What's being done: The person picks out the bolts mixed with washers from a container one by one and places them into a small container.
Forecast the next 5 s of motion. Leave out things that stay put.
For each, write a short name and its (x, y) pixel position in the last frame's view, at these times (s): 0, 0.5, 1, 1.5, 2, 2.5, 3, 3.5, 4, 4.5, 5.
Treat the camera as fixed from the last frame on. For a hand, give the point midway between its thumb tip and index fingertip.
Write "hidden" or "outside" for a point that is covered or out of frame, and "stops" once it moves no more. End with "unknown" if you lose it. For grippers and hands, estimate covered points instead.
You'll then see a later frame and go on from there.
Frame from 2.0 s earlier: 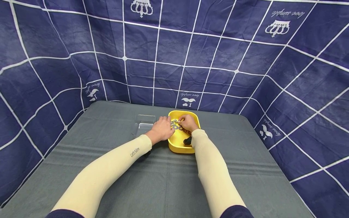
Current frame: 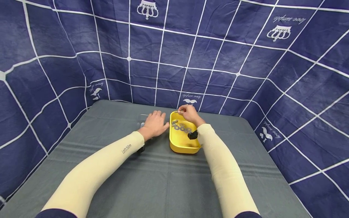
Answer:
silver bolt: (177, 111) (173, 112) (168, 112) (164, 113) (161, 113) (158, 113) (154, 114) (150, 115) (152, 124) stops
left hand: (164, 119) (157, 118) (150, 118) (145, 118) (140, 119) (138, 119) (138, 119) (138, 119) (138, 119) (138, 119) (141, 118)
right hand: (176, 112) (172, 112) (167, 113) (164, 113) (160, 113) (157, 113) (153, 113) (149, 115) (147, 117) (150, 115) (157, 115)

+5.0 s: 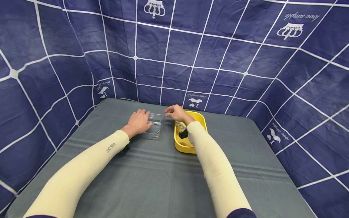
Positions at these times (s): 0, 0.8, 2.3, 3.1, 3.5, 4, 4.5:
left hand: (147, 117) (158, 117) (176, 120) stops
right hand: (163, 114) (172, 115) (182, 120) (181, 124) stops

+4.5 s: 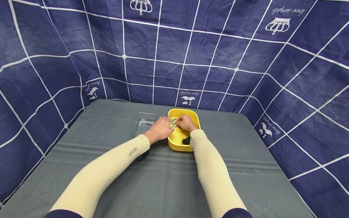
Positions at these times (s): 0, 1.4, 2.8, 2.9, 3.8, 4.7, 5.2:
silver bolt: (174, 121) (176, 121) (174, 112) (173, 112) (163, 111) (151, 113) (148, 113)
left hand: (168, 122) (168, 122) (160, 118) (159, 118) (147, 117) (135, 118) (134, 118)
right hand: (174, 125) (176, 123) (174, 113) (173, 112) (164, 112) (152, 113) (149, 114)

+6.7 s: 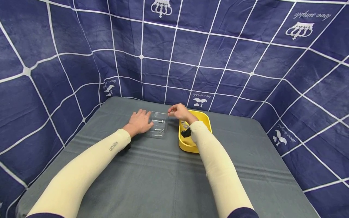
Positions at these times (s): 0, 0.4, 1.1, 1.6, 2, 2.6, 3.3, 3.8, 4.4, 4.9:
left hand: (148, 118) (151, 116) (164, 116) (171, 117) (177, 118) (181, 119) stops
right hand: (166, 114) (170, 114) (177, 114) (181, 114) (185, 115) (187, 117) (187, 118) (186, 118) (186, 119) (185, 121)

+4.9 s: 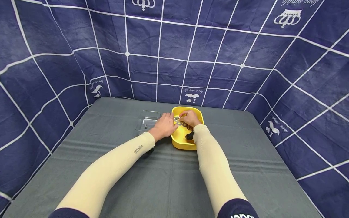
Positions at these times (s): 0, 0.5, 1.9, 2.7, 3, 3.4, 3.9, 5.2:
silver bolt: (178, 117) (178, 117) (179, 116) (179, 109) (177, 106) (173, 106) (167, 105) (153, 107)
left hand: (172, 120) (172, 120) (172, 120) (169, 117) (164, 114) (158, 113) (151, 113) (139, 115)
right hand: (177, 119) (178, 119) (179, 118) (178, 110) (176, 107) (172, 106) (166, 106) (152, 108)

